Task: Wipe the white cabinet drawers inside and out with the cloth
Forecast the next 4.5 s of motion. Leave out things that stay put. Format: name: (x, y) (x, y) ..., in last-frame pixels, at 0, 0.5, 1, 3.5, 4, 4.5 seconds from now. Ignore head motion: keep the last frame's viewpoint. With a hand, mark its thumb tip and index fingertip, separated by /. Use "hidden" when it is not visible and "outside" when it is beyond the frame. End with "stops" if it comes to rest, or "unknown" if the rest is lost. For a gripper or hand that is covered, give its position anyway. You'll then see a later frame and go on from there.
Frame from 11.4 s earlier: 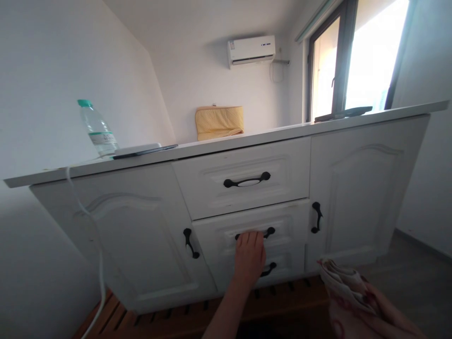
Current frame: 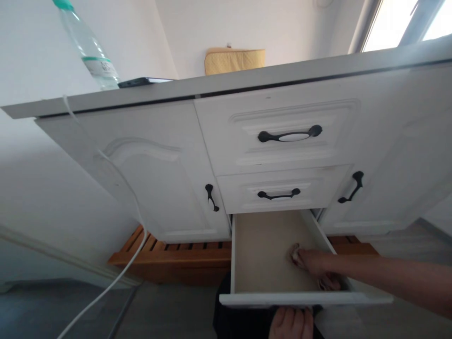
pink patterned cloth: (297, 256) hidden hidden (284, 223) (219, 230) (301, 222)
white drawer with black handle: (293, 282) (284, 288) (288, 286) (273, 226) stops
left hand: (304, 322)/(308, 310) (310, 326)/(307, 311) (303, 312)/(305, 308) (242, 316)/(243, 289) (250, 303)/(246, 290) (246, 306)/(246, 292)

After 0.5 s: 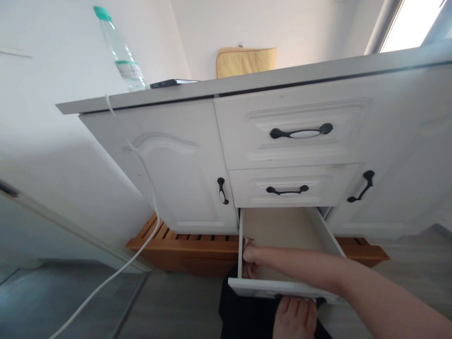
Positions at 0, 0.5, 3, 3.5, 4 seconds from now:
pink patterned cloth: hidden hidden (292, 219) (228, 222) (308, 219)
white drawer with black handle: (290, 278) (293, 277) (280, 221) stops
left hand: (314, 315)/(312, 301) (308, 302)/(310, 300) (247, 305)/(249, 280) (256, 293)/(252, 281) (252, 295)/(252, 283)

